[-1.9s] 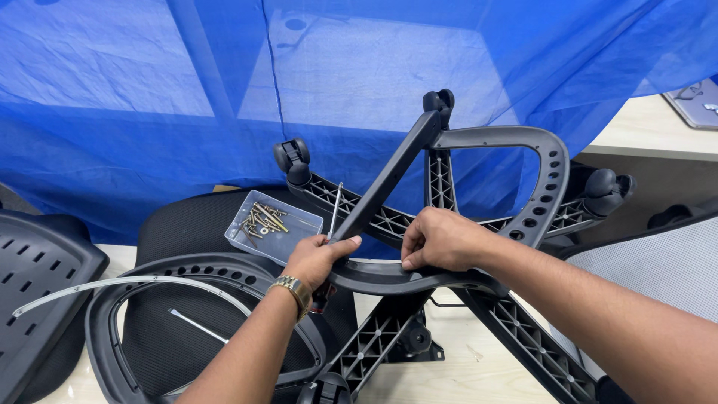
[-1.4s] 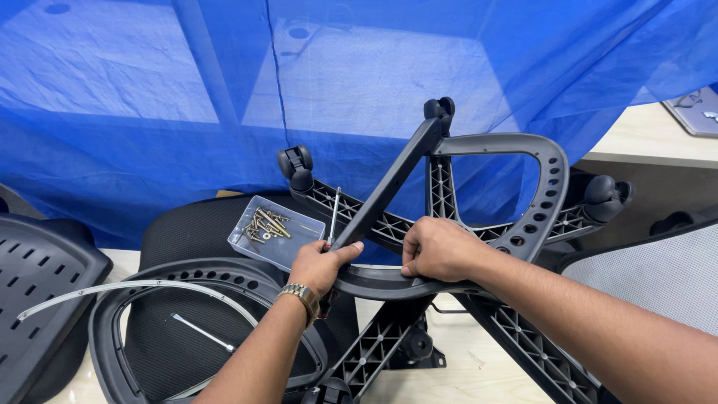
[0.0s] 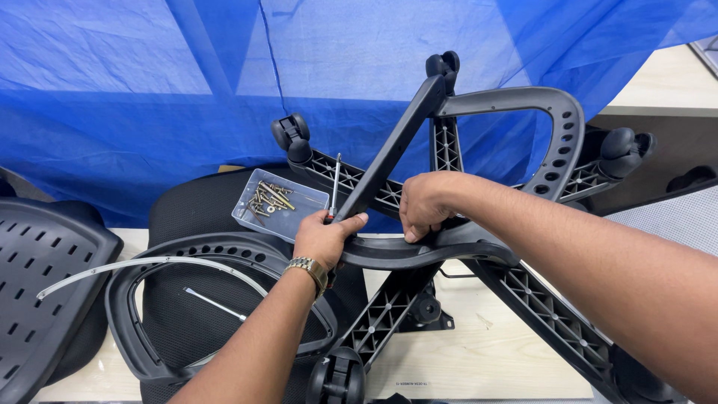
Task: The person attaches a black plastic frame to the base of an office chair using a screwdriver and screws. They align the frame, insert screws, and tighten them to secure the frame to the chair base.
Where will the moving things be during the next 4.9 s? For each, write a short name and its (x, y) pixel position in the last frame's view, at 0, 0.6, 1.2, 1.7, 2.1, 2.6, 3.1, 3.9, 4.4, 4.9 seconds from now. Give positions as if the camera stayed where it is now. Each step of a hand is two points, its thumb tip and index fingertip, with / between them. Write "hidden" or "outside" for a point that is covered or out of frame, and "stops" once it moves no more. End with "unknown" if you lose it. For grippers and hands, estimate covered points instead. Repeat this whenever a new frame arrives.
red and black screwdriver: (332, 215) (329, 211) (384, 154) (490, 143) (466, 181) (465, 194) (452, 204) (429, 190) (429, 195) (435, 192)
black plastic frame: (462, 240) (467, 242) (474, 244) (476, 235) (470, 237) (470, 238) (469, 239) (468, 241) (478, 243) (483, 242)
left hand: (366, 216)/(352, 225) (365, 209)/(347, 218) (365, 118)/(395, 131) (373, 232)/(353, 213) (371, 234)/(364, 217) (370, 233)/(364, 216) (369, 234)/(364, 217) (369, 234)/(363, 219) (393, 219)/(387, 202) (426, 294)/(402, 241)
right hand: (410, 240)/(410, 239) (422, 227)/(408, 216) (418, 176)/(403, 180) (533, 102)/(531, 100) (475, 164)/(480, 153) (470, 177)/(478, 167) (443, 203)/(447, 184) (406, 190)/(426, 181) (419, 185)/(421, 165) (415, 171)/(417, 142)

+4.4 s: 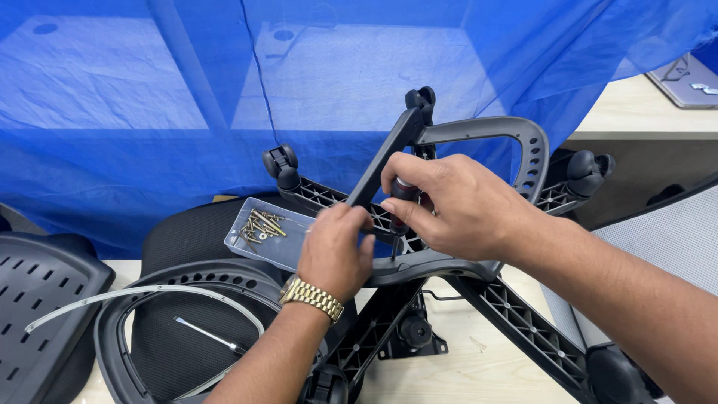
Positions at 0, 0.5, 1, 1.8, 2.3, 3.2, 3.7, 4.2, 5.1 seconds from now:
left hand: (373, 240)/(367, 224) (407, 312)/(384, 260) (389, 320)/(383, 268) (385, 319)/(383, 271) (385, 318)/(383, 269) (386, 318)/(380, 266) (391, 320)/(380, 273) (392, 321)/(383, 272) (394, 331)/(388, 275)
right hand: (389, 208)/(392, 190) (385, 195)/(388, 168) (400, 204)/(386, 174) (394, 224)/(405, 201) (386, 205)/(390, 177) (373, 203)/(404, 183) (382, 207)/(401, 185) (396, 195)/(399, 176) (384, 200)/(403, 187)

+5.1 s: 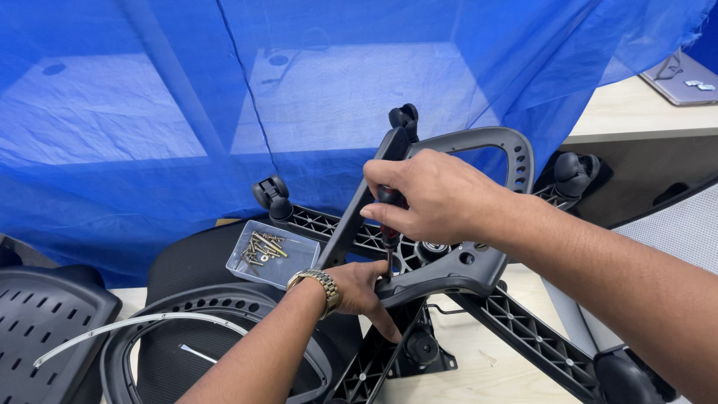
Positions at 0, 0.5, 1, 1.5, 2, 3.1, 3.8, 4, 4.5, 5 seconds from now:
left hand: (393, 347)/(388, 290) (393, 343)/(397, 283) (393, 343)/(396, 282) (394, 343)/(397, 282) (397, 343)/(390, 290) (381, 283)/(381, 281) (382, 285)/(379, 285) (381, 285)/(379, 284) (375, 294)/(377, 290) (373, 295)/(377, 291)
right hand: (373, 218)/(391, 204) (373, 233)/(381, 204) (360, 236)/(325, 180) (381, 225)/(377, 204) (369, 231)/(398, 207) (384, 244)/(389, 221) (382, 221)/(427, 208) (375, 236)/(362, 191) (381, 254)/(377, 232) (364, 246)/(390, 215)

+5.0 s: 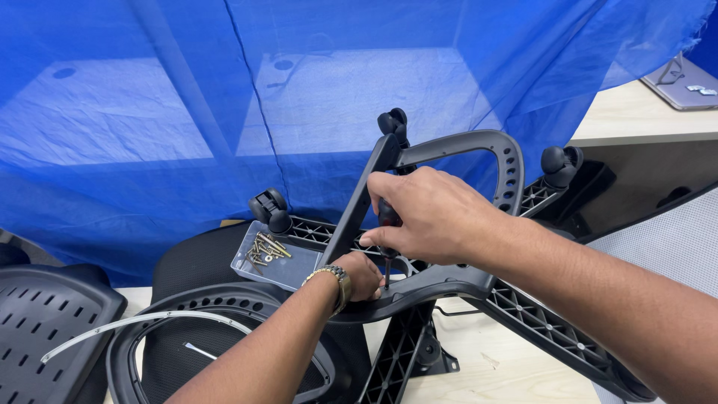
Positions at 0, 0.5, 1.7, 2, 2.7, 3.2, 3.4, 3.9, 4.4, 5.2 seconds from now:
red and black screwdriver: (388, 241) (380, 243) (388, 241) (389, 237) (393, 249) (399, 242) (397, 254) (380, 246) (399, 239) (429, 231)
black plastic frame: (438, 282) (436, 281) (435, 275) (437, 275) (437, 276) (439, 272) (436, 277) (437, 272) (442, 271) (447, 262)
five-legged chair base with casters: (430, 249) (430, 249) (430, 249) (430, 249) (430, 249) (430, 249) (430, 249) (430, 249) (430, 249) (453, 242)
small screw: (386, 290) (387, 289) (385, 287) (388, 287) (387, 289) (387, 288) (386, 289) (386, 287) (390, 287) (400, 284)
left hand: (376, 297)/(380, 293) (377, 298)/(372, 288) (375, 295)/(367, 286) (380, 298)/(368, 290) (382, 294)/(382, 288) (386, 292)/(385, 288) (383, 293)/(384, 286) (382, 293)/(379, 288) (385, 291)/(386, 285) (323, 246)/(337, 267)
right hand: (369, 247)/(394, 216) (365, 252)/(375, 215) (382, 244)/(383, 212) (373, 232)/(396, 206) (374, 254)/(391, 226) (382, 232)/(398, 209) (411, 258)/(392, 246) (370, 253)/(372, 235) (382, 234)/(394, 209) (440, 206)/(444, 208)

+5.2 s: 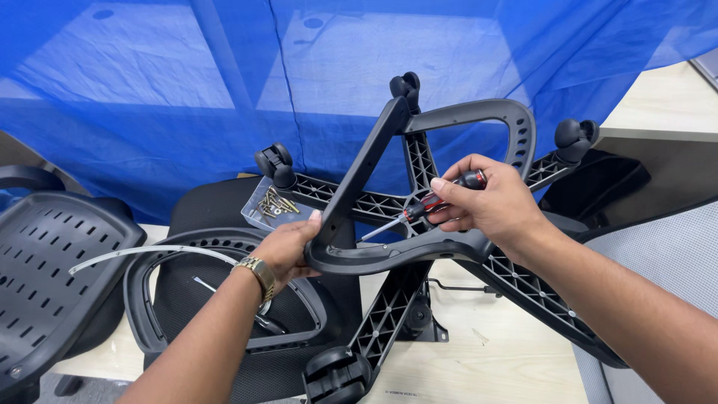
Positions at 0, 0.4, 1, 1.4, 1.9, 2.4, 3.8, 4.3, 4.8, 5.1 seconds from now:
red and black screwdriver: (423, 206) (361, 228) (313, 231) (278, 220) (290, 212) (263, 216) (286, 212) (286, 215) (285, 218) (298, 208)
black plastic frame: (443, 244) (426, 249) (412, 252) stops
five-legged chair base with casters: (434, 213) (403, 215) (362, 221) (363, 222) (358, 219) stops
left hand: (321, 212)/(334, 236) (322, 221)/(331, 241) (325, 221)/(331, 243) (328, 242)/(336, 242) (330, 235)/(333, 249) (327, 244)/(340, 249) (330, 234)/(337, 249) (333, 234)/(335, 251) (332, 236)/(336, 249) (333, 230)/(336, 250)
right hand: (437, 182)/(442, 185) (362, 219)/(377, 213) (306, 240)/(325, 222) (275, 239)/(276, 213) (269, 203)/(302, 182) (268, 235)/(266, 212) (266, 205)/(296, 188) (271, 208)/(290, 197) (274, 223)/(290, 200) (280, 198)/(320, 189)

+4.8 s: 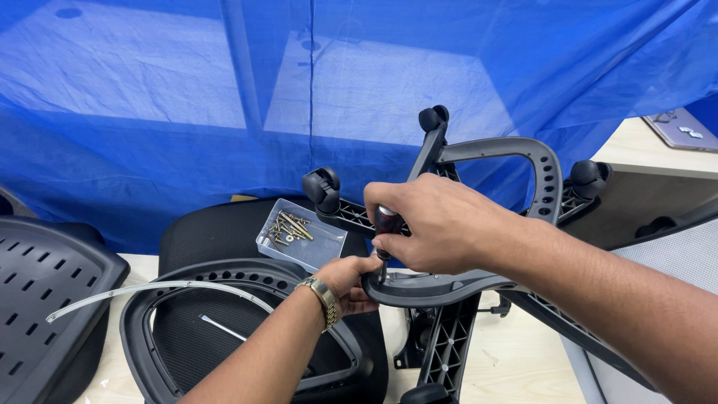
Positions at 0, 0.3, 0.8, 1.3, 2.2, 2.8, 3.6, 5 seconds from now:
red and black screwdriver: (385, 244) (388, 233) (481, 209) (491, 239) (494, 242) (492, 244) (508, 233) (484, 233)
black plastic frame: (464, 281) (465, 276) (478, 266) (457, 269) (469, 273) (457, 273) stops
five-legged chair base with casters: (464, 244) (464, 244) (475, 235) (468, 235) (451, 239) (435, 240) stops
left hand: (379, 259)/(381, 271) (382, 252)/(383, 272) (379, 275)/(366, 268) (368, 272)/(347, 253) (440, 276)/(410, 283) (417, 274)/(399, 283) (401, 277)/(404, 277) (398, 288)/(397, 280)
right hand: (378, 249)/(384, 225) (371, 223)/(409, 214) (503, 177)/(503, 196) (521, 215)/(515, 229) (508, 210)/(508, 238) (512, 213)/(511, 237) (535, 210)/(529, 225) (484, 224)/(477, 216)

